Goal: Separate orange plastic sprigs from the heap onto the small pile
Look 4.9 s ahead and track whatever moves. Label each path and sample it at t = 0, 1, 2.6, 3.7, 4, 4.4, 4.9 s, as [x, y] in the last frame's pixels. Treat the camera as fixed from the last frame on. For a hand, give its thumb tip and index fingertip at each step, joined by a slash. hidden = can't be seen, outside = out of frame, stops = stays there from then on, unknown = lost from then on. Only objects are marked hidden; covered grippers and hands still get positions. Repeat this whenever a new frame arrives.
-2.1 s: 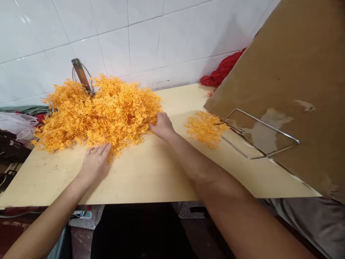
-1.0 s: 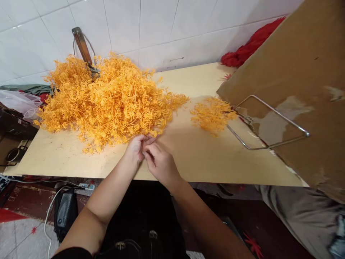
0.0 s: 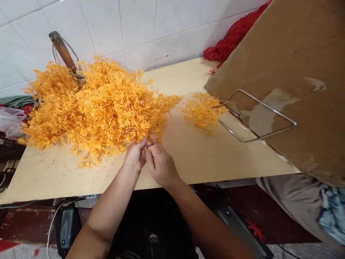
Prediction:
small orange plastic sprig: hidden [154, 134] [162, 158] hidden hidden [155, 176] [132, 232]
left hand: [146, 138]/[147, 141] [146, 138]/[146, 140] [149, 139]/[147, 140] [151, 142]/[148, 140] [142, 140]/[138, 138] [144, 142]/[142, 142] [133, 139]/[128, 139]
right hand: [149, 151]/[144, 153] [153, 132]/[160, 133] [164, 154]/[164, 151] unknown

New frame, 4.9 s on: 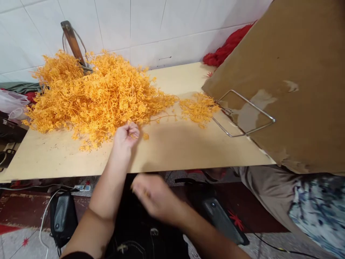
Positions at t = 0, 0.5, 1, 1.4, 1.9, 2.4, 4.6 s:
small orange plastic sprig: [133, 189] [184, 151] [225, 119] stops
small orange plastic sprig: [146, 136] [146, 136] [146, 136] [148, 133] [147, 136] [145, 127] [208, 115]
left hand: [134, 127]/[130, 125] [125, 128]/[125, 126] [127, 129]/[127, 129] [147, 142]/[150, 140] [126, 124]/[131, 120] [120, 121]/[124, 118] [133, 138]/[133, 135]
right hand: [138, 178]/[141, 186] [194, 111]/[200, 107] [172, 131]/[173, 132] [164, 141]/[164, 141] [150, 142]/[149, 139] [141, 134]/[143, 132] [198, 115]/[221, 99]

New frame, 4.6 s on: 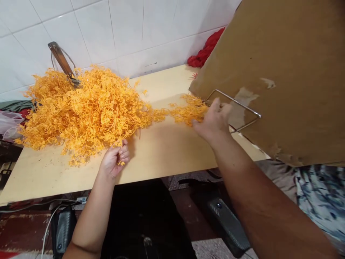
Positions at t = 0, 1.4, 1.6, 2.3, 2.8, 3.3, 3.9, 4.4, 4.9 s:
large tangled heap of orange plastic sprigs: [86, 114] [87, 107] [89, 111] stops
branched orange plastic stem: hidden hidden [145, 127] [148, 144] [152, 139] [150, 143] [149, 147] [155, 148] [158, 149]
small orange plastic sprig: hidden hidden hidden hidden hidden hidden [148, 155] [192, 155] [183, 166]
left hand: [127, 148]/[126, 144] [114, 136]/[106, 129] [117, 161]/[116, 147] [142, 132]/[148, 137] [144, 128]/[149, 132] [152, 136]/[153, 137] [149, 134]/[150, 136] [156, 130]/[154, 134] [158, 134]/[159, 134]
right hand: [188, 118]/[207, 101] [143, 124]/[144, 127] [142, 125]/[143, 128] [154, 156]/[152, 161] [174, 163]/[167, 164] [153, 147]/[155, 148] [153, 154]/[157, 162] [181, 153]/[188, 155] [159, 142]/[163, 147]

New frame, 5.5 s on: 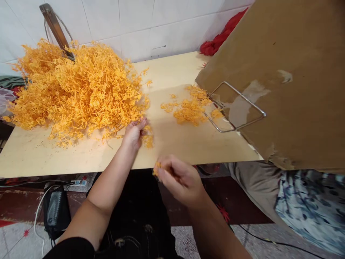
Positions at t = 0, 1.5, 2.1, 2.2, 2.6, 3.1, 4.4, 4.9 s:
branched orange plastic stem: [148, 135] [148, 141] [146, 138] [146, 137] [144, 138] [144, 137] [140, 137] [142, 134]
small orange plastic sprig: [157, 170] [158, 135] [186, 119] [191, 109] [195, 105] hidden hidden hidden
left hand: [150, 120]/[149, 121] [158, 122]/[152, 127] [149, 119]/[150, 126] [147, 120]/[149, 126] [145, 118]/[146, 125] [143, 117]/[144, 124] [143, 119]/[143, 124] [142, 114]/[144, 122]
right hand: [158, 162]/[167, 172] [149, 135]/[155, 139] [183, 116]/[180, 117] [183, 112]/[184, 107] [187, 108]/[194, 98] [188, 106]/[193, 101] unknown

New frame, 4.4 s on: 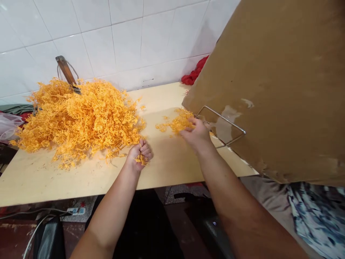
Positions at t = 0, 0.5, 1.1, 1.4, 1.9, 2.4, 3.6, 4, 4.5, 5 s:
small orange plastic sprig: hidden [142, 157] [137, 199] [153, 162] [149, 158] [179, 125] hidden hidden hidden hidden
small orange plastic sprig: hidden hidden hidden hidden hidden hidden [149, 133] [133, 206] [181, 128] hidden
left hand: [143, 139]/[143, 144] [141, 135]/[144, 142] [138, 137]/[139, 143] [141, 135]/[143, 144] [145, 138]/[145, 145] [151, 140]/[147, 150] [142, 144]/[148, 149] [140, 140]/[143, 141] [141, 142]/[145, 143] [141, 144]/[145, 146]

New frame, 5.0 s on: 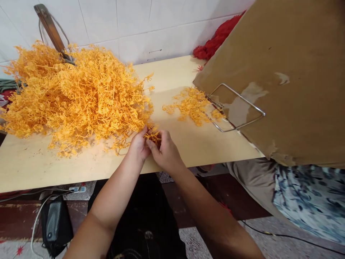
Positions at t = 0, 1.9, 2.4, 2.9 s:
small orange plastic sprig: [153, 134] [149, 143] [158, 138] hidden
right hand: [149, 142]/[154, 137] [154, 145]/[146, 143] [158, 141]/[157, 146] unknown

